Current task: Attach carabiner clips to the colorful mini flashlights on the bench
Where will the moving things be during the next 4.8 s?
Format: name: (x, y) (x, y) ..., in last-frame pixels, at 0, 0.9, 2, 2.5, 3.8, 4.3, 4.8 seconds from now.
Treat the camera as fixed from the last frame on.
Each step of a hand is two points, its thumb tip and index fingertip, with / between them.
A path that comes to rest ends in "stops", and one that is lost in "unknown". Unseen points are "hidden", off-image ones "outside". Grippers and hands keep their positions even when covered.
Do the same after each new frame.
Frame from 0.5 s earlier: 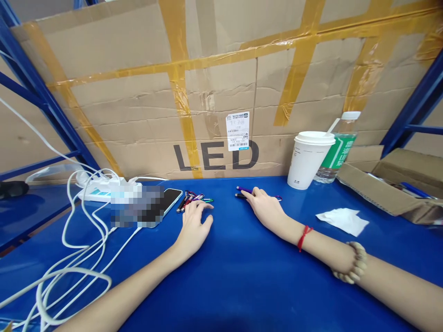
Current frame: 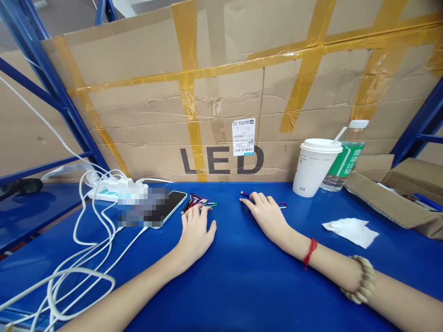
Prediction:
green mini flashlight: (211, 205) (229, 221) (235, 222) (234, 223) (264, 212) stops
purple mini flashlight: hidden (198, 206) (198, 206) (198, 206) (209, 218) (214, 219) (226, 226)
left hand: (213, 220)/(214, 211) (229, 223)/(226, 221) (210, 210)/(219, 211) (211, 211)/(219, 212) (211, 224)/(217, 209) (217, 223)/(216, 225) (225, 227)/(227, 222)
right hand: (253, 204)/(244, 200) (229, 225)/(226, 224) (227, 224)/(227, 227) (227, 226)/(225, 226) (238, 219)/(228, 216) (236, 222)/(225, 217) (230, 228)/(223, 225)

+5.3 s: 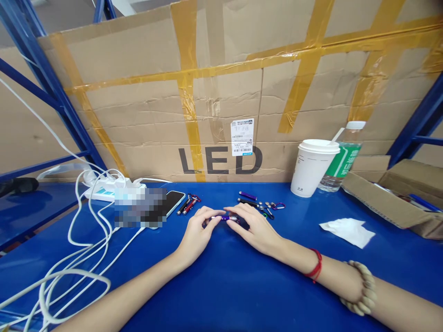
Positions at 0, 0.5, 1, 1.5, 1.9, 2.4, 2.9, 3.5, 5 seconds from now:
purple mini flashlight: (224, 218) (232, 221) stops
left hand: (220, 216)/(227, 214) (222, 215)/(225, 213) (207, 205)/(217, 212) (208, 207)/(217, 213) (209, 207)/(217, 214) stops
right hand: (229, 221)/(223, 211) (229, 221)/(221, 215) (230, 218)/(225, 219) stops

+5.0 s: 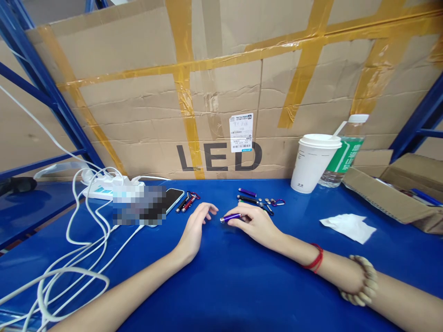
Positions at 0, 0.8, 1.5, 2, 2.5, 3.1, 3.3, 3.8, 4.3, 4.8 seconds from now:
purple mini flashlight: (232, 218) (232, 216) (232, 218) (228, 222) hidden hidden hidden hidden (261, 227) (261, 227)
red mini flashlight: (188, 203) (188, 203) (188, 203) (188, 203) (197, 203) (218, 212) (219, 213) (215, 212) (216, 206) (220, 214)
flashlight end cap with red carabiner: hidden hidden hidden hidden hidden (227, 217) (229, 216) (233, 202) stops
left hand: (208, 206)/(217, 214) (208, 206)/(217, 214) (210, 208)/(216, 214) (199, 209)/(194, 199) (193, 212)/(200, 210) (211, 210)/(218, 207) (212, 208)/(217, 208) (209, 201)/(208, 210) (218, 204)/(218, 199) (227, 215)/(228, 218)
right hand: (226, 220)/(224, 219) (228, 218)/(224, 219) (227, 218)/(225, 221) (229, 221)/(223, 219) (242, 212)/(228, 209) (228, 222)/(222, 217) (228, 223)/(222, 216) (230, 222)/(226, 209) (245, 225)/(242, 220) (240, 227)/(245, 224)

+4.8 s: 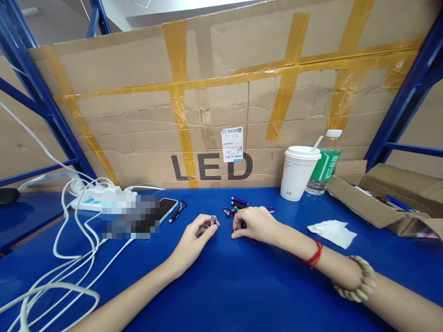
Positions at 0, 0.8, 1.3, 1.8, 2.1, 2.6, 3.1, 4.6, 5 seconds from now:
red mini flashlight: (210, 223) (206, 232) (206, 234) (208, 230) stops
right hand: (232, 236)/(236, 232) (219, 225)/(219, 225) (219, 232)/(217, 232) (234, 219)/(232, 215) (236, 222)/(233, 219) (237, 219)/(233, 216) (229, 217)/(227, 217) (240, 220)/(238, 219) (234, 222)/(230, 220)

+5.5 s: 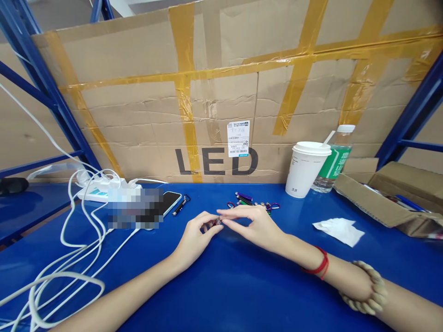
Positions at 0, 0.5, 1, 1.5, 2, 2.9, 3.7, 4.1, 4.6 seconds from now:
red mini flashlight: (212, 223) (207, 212) (205, 213) (207, 219) (205, 218) (209, 224) (207, 220) stops
flashlight end cap with red carabiner: (231, 206) (230, 212) (224, 220) (218, 221) (219, 217) (227, 229) (222, 221) (226, 210) (232, 216)
left hand: (223, 223)/(225, 222) (212, 210)/(216, 223) (211, 210)/(214, 223) (222, 223)/(214, 223) (217, 215)/(211, 223) (218, 222)/(213, 228) (229, 228)/(210, 222) (231, 236)/(211, 224) (227, 231)/(211, 221)
right hand: (225, 220)/(215, 212) (233, 218)/(224, 217) (228, 223)/(226, 223) (226, 225)/(223, 226) (227, 223)/(224, 223) (220, 233)/(221, 238) (225, 222)/(220, 228) (227, 217)/(220, 208) (231, 220)/(232, 222)

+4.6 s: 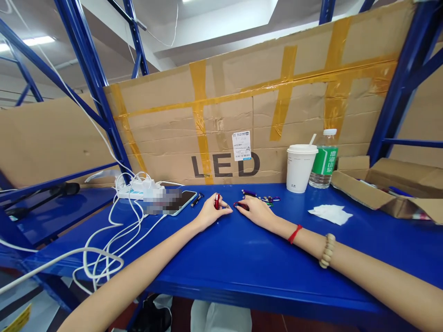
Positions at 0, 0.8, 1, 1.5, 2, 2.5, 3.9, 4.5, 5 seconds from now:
red mini flashlight: (217, 201) (217, 201) (218, 205) (224, 198) (245, 191) (249, 195) (249, 195) (252, 199) (254, 202)
flashlight end cap with red carabiner: (238, 204) (235, 199) (235, 198) (232, 194) (250, 185) (249, 192) (251, 194) (254, 199) (254, 201)
left hand: (234, 210)/(221, 203) (228, 199)/(222, 204) (229, 203)/(225, 208) (232, 191)/(233, 202) (245, 191)/(248, 197) (249, 197)/(252, 202) (247, 196)/(254, 197) (253, 201)/(257, 205) (253, 204)/(260, 205)
right hand: (237, 205)/(239, 209) (227, 204)/(224, 205) (226, 208)/(225, 210) (232, 200)/(231, 202) (249, 186)/(247, 184) (247, 194)/(249, 196) (248, 196)/(252, 197) (254, 200)/(257, 202) (252, 204)/(262, 207)

